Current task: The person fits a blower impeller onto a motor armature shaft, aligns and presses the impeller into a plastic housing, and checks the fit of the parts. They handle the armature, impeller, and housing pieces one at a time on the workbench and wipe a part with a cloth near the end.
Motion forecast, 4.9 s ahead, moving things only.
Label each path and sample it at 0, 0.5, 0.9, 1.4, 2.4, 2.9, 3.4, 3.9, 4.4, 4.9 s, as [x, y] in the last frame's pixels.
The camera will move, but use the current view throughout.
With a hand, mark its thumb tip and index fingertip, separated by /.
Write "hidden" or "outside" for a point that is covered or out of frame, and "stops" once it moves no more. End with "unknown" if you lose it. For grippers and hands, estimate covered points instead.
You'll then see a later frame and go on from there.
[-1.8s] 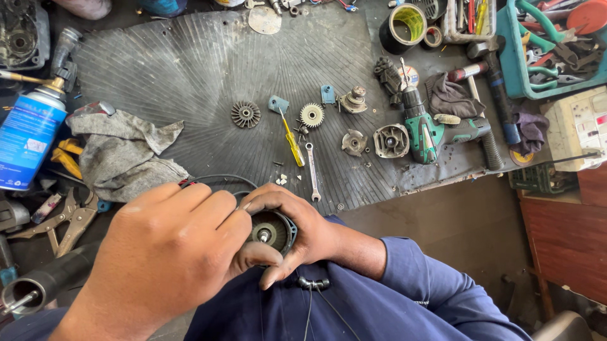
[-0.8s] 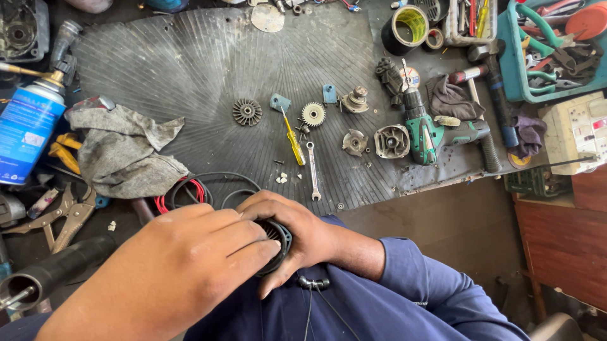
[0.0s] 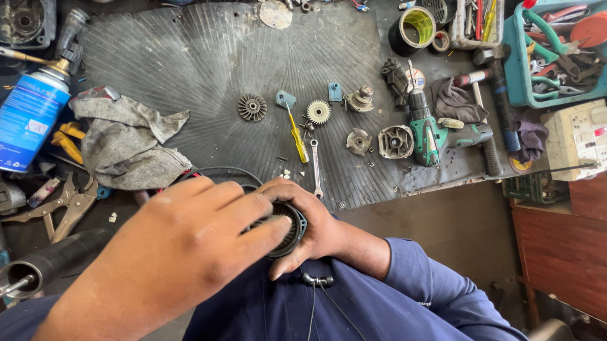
teal angle grinder motor housing: [292, 230] [292, 228] [285, 230] [289, 233] [290, 235] [277, 233] [235, 152] [259, 175] stops
motor armature with fan impeller: [282, 232] [280, 228] [271, 227] [278, 229] [280, 242] [186, 252] [174, 230] [255, 250] [283, 271] [310, 250]
left hand: [256, 250]/[269, 227] [283, 247]/[244, 239] [276, 253]/[225, 229] [254, 239]/[265, 229] [250, 264]/[267, 242] [164, 262]/[171, 231] [57, 233]/[86, 211] [243, 283]/[236, 226] [254, 302]/[260, 263] [307, 293]/[299, 229]
right hand: [277, 280]/[262, 199] [275, 282]/[259, 202] [274, 282]/[257, 202] [276, 283]/[259, 203] [270, 283]/[256, 212] [274, 272]/[263, 204] [257, 151]/[277, 123] [269, 270]/[264, 233] [302, 294]/[293, 254] [327, 268]/[310, 238]

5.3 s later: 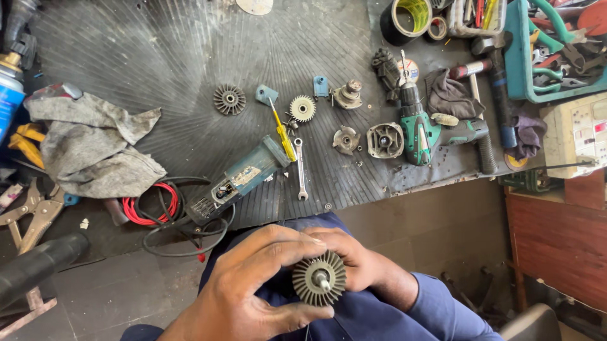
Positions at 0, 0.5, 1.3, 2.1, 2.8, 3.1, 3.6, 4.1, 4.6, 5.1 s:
motor armature with fan impeller: [320, 277] [358, 233] [361, 179] [327, 177] [314, 169] stops
left hand: [324, 310]/[314, 244] [394, 260]/[374, 192] [358, 207]/[337, 168] [356, 302]/[362, 254] [350, 182]/[353, 168] [454, 101]/[460, 80] outside outside [492, 71]/[504, 61] [468, 141]/[467, 114]
right hand: [314, 277]/[297, 253] [363, 240]/[344, 218] [368, 196]/[380, 180] [341, 207]/[356, 203] [481, 109]/[491, 100] [512, 34]/[525, 9] outside outside outside [476, 117]/[473, 112]

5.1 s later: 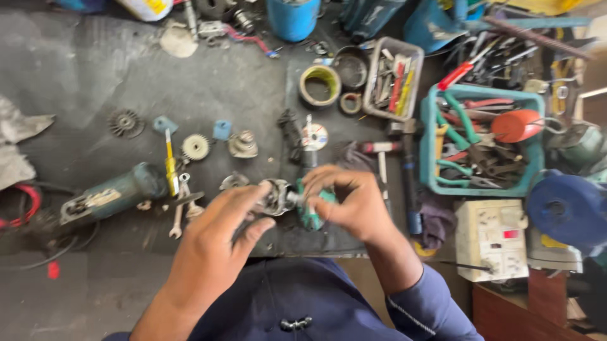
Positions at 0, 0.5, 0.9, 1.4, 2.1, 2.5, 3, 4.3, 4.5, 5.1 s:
motor armature with fan impeller: [191, 208] [191, 208] [191, 208] [191, 208] [191, 208] [176, 218] [165, 311] [199, 317] [202, 317] [220, 331]
small white chalk-like stick: [296, 198] [155, 279] [92, 287] [106, 269] [106, 248] [75, 228] outside [163, 337] [168, 336] outside
left hand: [265, 224]/[262, 195] [145, 279]/[135, 272] [77, 287]/[65, 282] [104, 251]/[92, 279] [95, 255]/[102, 242] [69, 240]/[74, 224] outside/[30, 334] [156, 337]/[148, 331] [161, 336]/[153, 329] outside
right hand: [313, 200]/[312, 195] [165, 285]/[169, 274] [106, 295]/[111, 285] [105, 279]/[105, 268] [116, 258]/[122, 248] [142, 236]/[166, 215] [137, 327]/[143, 294] outside/[185, 314] outside/[187, 315] outside/[190, 310]

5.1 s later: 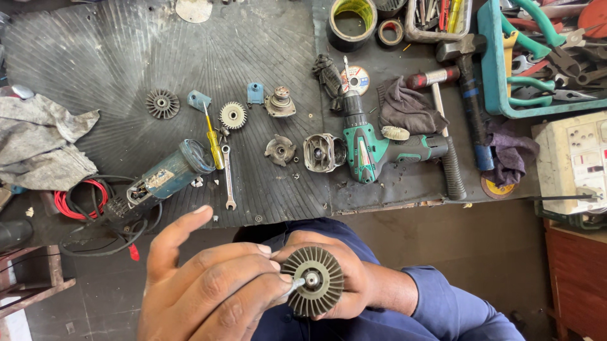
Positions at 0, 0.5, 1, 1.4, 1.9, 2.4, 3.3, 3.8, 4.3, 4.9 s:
motor armature with fan impeller: [312, 280] [316, 281] [315, 281] [311, 279] [315, 284] [314, 282] [312, 284] [305, 283] [288, 286] [207, 292]
small white chalk-like stick: [294, 286] [297, 288] [296, 288] [295, 294] [296, 295] [295, 297] [293, 301] [281, 304] [247, 306] [96, 315]
left hand: [290, 285]/[281, 281] [284, 290]/[279, 283] [287, 288]/[279, 282] [287, 291]/[279, 284] [283, 298]/[278, 286] [284, 299]/[280, 283] [279, 299]/[279, 287] [267, 301]/[266, 290] [233, 305]/[228, 297] [86, 308]/[71, 303]
right hand: [313, 316]/[281, 261] [308, 322]/[297, 253] [317, 319]/[310, 264] [316, 293]/[292, 254] [316, 322]/[305, 260] [314, 302]/[301, 266] [309, 288]/[285, 263] [305, 288]/[278, 259] [286, 325]/[281, 271] [197, 311]/[186, 278]

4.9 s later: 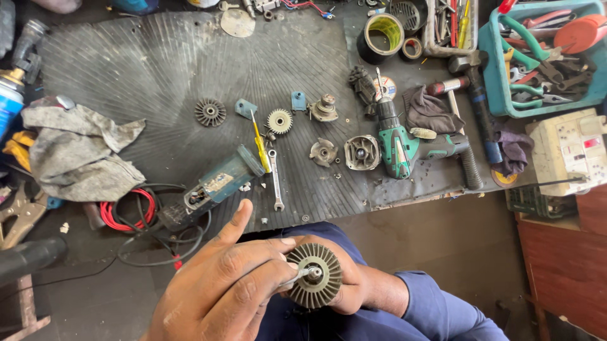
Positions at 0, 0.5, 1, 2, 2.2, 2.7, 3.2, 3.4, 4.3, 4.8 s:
motor armature with fan impeller: [313, 275] [269, 288] [284, 311] [300, 299] [304, 295] [304, 294] [309, 298] [310, 297] [352, 278] [360, 276]
small white chalk-like stick: [298, 276] [223, 299] [252, 334] outside [285, 333] hidden hidden hidden [212, 232] [223, 231]
left hand: [276, 275]/[284, 264] [205, 295]/[210, 287] [226, 325]/[230, 321] [267, 331]/[277, 315] [266, 325]/[280, 308] [286, 320]/[284, 312] [283, 331]/[283, 316] [287, 325]/[296, 316] [220, 218]/[245, 217] [231, 205]/[245, 204]
right hand: [310, 292]/[289, 265] [275, 310]/[258, 277] outside/[267, 292] [281, 281]/[292, 264] [285, 276]/[296, 260] [287, 275]/[301, 261] [288, 280]/[302, 265] [292, 281]/[303, 265] [333, 292]/[324, 277] [333, 290]/[323, 276]

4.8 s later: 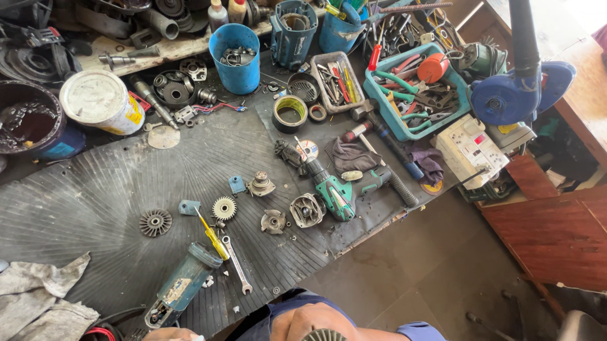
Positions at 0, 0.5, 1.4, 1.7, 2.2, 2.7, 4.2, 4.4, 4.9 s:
motor armature with fan impeller: [323, 336] [307, 338] [300, 339] outside outside [317, 340] hidden hidden hidden
small white chalk-like stick: [198, 338] hidden hidden hidden hidden hidden outside outside outside
left hand: [200, 308]/[215, 300] outside/[253, 326] outside outside outside outside outside outside outside

